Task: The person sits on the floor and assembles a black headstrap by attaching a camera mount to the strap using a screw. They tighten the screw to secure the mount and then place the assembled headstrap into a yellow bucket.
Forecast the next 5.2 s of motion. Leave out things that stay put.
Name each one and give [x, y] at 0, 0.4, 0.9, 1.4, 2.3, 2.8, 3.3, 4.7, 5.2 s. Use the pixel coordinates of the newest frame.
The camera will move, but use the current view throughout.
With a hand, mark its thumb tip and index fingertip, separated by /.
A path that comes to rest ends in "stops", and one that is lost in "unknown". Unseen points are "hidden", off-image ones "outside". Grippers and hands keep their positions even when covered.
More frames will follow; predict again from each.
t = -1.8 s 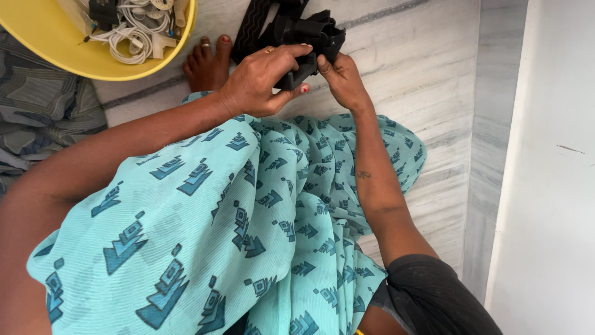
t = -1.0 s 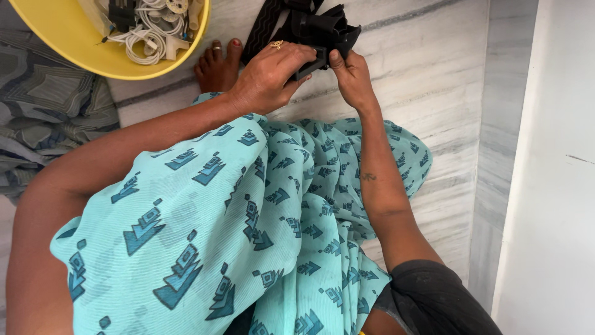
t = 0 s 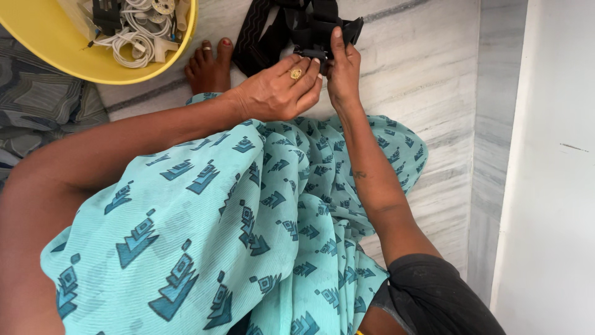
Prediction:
black headstrap: [324, 26] [336, 19] [317, 25] [313, 27] [311, 29] [314, 30] [311, 34] [314, 31] [314, 30]
black camera mount clamp: [316, 63] [327, 79] [317, 88] [321, 94] [308, 87] [305, 86] [306, 85] [311, 91] [311, 88]
black thumb screw: [307, 52] [320, 46] [306, 60] [309, 64] [300, 62] [295, 64] [291, 65] [300, 64] [300, 61]
left hand: [307, 89]/[314, 76] [300, 106]/[318, 94] [297, 78]/[296, 52] [287, 66]/[296, 59] [289, 58]/[283, 77] [283, 52]/[277, 80] [282, 52]/[269, 81] [291, 58]/[284, 72] [288, 57]/[280, 68]
right hand: [341, 29]/[324, 48] [362, 26]/[328, 20] [345, 33]/[319, 36] [342, 33]/[313, 43] [337, 41]/[312, 56] [321, 54]/[310, 51] [317, 61]/[311, 54] [334, 46]/[322, 62] [334, 48]/[315, 53]

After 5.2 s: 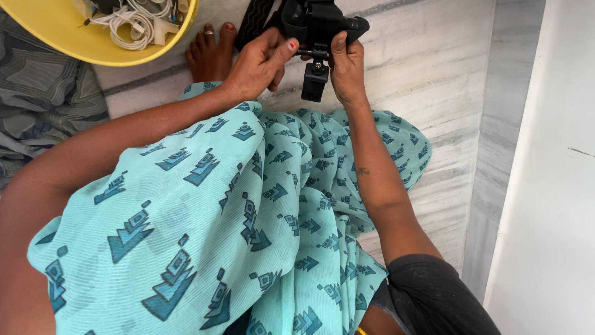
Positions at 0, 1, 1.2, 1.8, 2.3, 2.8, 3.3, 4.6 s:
black headstrap: [321, 20] [322, 20] [322, 21] [323, 21] [325, 23] [329, 22] [331, 21] [334, 20]
black camera mount clamp: [315, 81] [316, 83] [317, 83] [322, 88] [327, 91] stops
left hand: [293, 48]/[284, 59] [290, 42]/[285, 72] [290, 43]/[286, 67] [298, 46]/[289, 69] [305, 67]/[292, 54] [305, 70]/[296, 53] [307, 62]/[296, 57] [303, 69]/[300, 59]
right hand: [341, 40]/[321, 45] [343, 35]/[318, 42] [343, 36]/[317, 43] [348, 32]/[319, 39] [350, 30]/[322, 43] [356, 33]/[325, 42] stops

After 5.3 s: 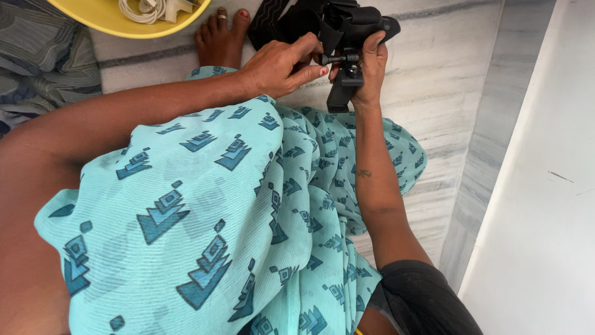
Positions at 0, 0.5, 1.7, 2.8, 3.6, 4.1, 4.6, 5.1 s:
black camera mount clamp: [344, 91] [341, 92] [344, 92] [347, 90] [374, 89] [358, 92] [352, 91] [350, 90]
left hand: [321, 74]/[313, 61] [322, 60]/[312, 56] [325, 76]/[316, 51] [327, 66]/[309, 54] [329, 77]/[321, 52] [331, 79]/[321, 59] [328, 81]/[314, 62] [331, 67]/[310, 62]
right hand: [380, 34]/[343, 45] [377, 35]/[341, 45] [376, 33]/[343, 44] [386, 32]/[348, 42] [409, 37]/[378, 31] [393, 33]/[349, 47] [388, 33]/[347, 42] [383, 32]/[348, 46]

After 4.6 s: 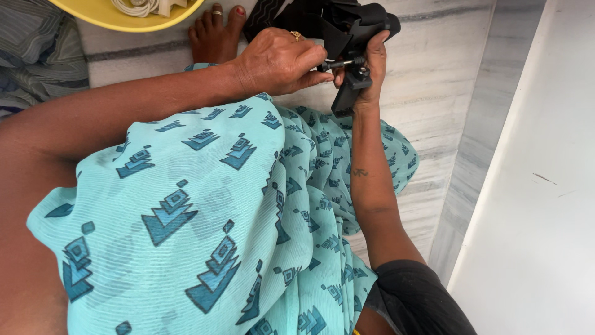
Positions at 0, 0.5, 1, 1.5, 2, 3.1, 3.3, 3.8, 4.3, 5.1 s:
left hand: [327, 81]/[313, 62] [329, 68]/[308, 62] [325, 71]/[313, 52] [324, 78]/[319, 48] [321, 76]/[317, 54] [323, 79]/[318, 53] [322, 68]/[321, 50] [333, 71]/[326, 40] [327, 72]/[323, 42] [330, 73]/[312, 59]

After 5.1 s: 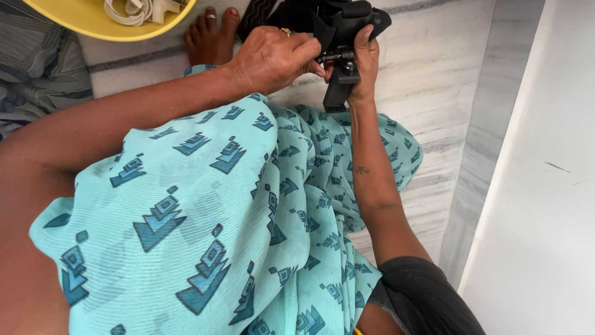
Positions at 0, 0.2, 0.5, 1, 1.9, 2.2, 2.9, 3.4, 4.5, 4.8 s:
black headstrap: [346, 19] [348, 19] [352, 18] [347, 19] [344, 15] [343, 19] [340, 29] [343, 23] [331, 26] [333, 25]
black camera mount clamp: [340, 87] [338, 88] [342, 86] [338, 87] [315, 70] [313, 79] [304, 83] [314, 85] [303, 84] [305, 84]
black thumb screw: [327, 58] [333, 55] [329, 51] [324, 53] [316, 26] [313, 32] [313, 48] [318, 40] [307, 44] [308, 47]
left hand: [324, 70]/[306, 57] [328, 55]/[304, 59] [315, 68]/[312, 45] [317, 65]/[310, 48] [306, 39]/[300, 27] [302, 37]/[306, 16] [307, 49]/[296, 38] [308, 48]/[302, 22] [298, 20]/[281, 49] [301, 48]/[290, 41]
right hand: [370, 30]/[339, 41] [375, 30]/[341, 40] [380, 30]/[345, 35] [372, 30]/[340, 38] [361, 30]/[337, 16] [340, 48]/[330, 27] [325, 67]/[325, 37] [339, 55]/[331, 35] [327, 56]/[323, 37] [326, 58]/[324, 37]

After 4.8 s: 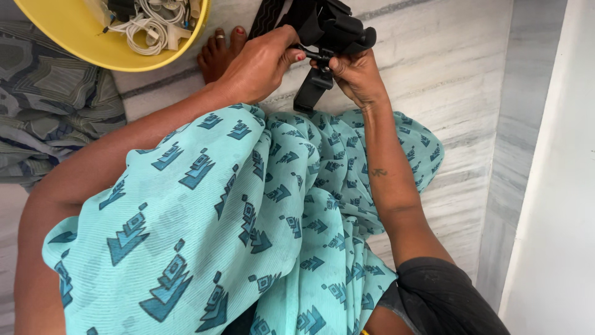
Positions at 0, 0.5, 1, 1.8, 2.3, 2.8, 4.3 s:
black headstrap: [333, 28] [328, 34] [331, 37] [329, 29] [328, 30] [337, 32] [344, 47]
black camera mount clamp: [312, 89] [320, 95] [306, 78] [305, 82] [311, 94] [312, 90] [318, 112]
black thumb screw: [309, 54] [315, 63] [305, 56] [308, 55] [306, 57] [303, 60] [323, 77]
left hand: [302, 56]/[291, 51] [300, 65]/[303, 54] [301, 54]/[286, 61] [301, 50]/[286, 56] [303, 56]/[294, 56] [301, 71]/[288, 53] [323, 68]/[294, 71]
right hand: [330, 61]/[326, 41] [332, 60]/[329, 47] [316, 55]/[319, 41] [332, 50]/[324, 42] [343, 36]/[328, 64] [351, 50]/[332, 39] [353, 66]/[335, 62]

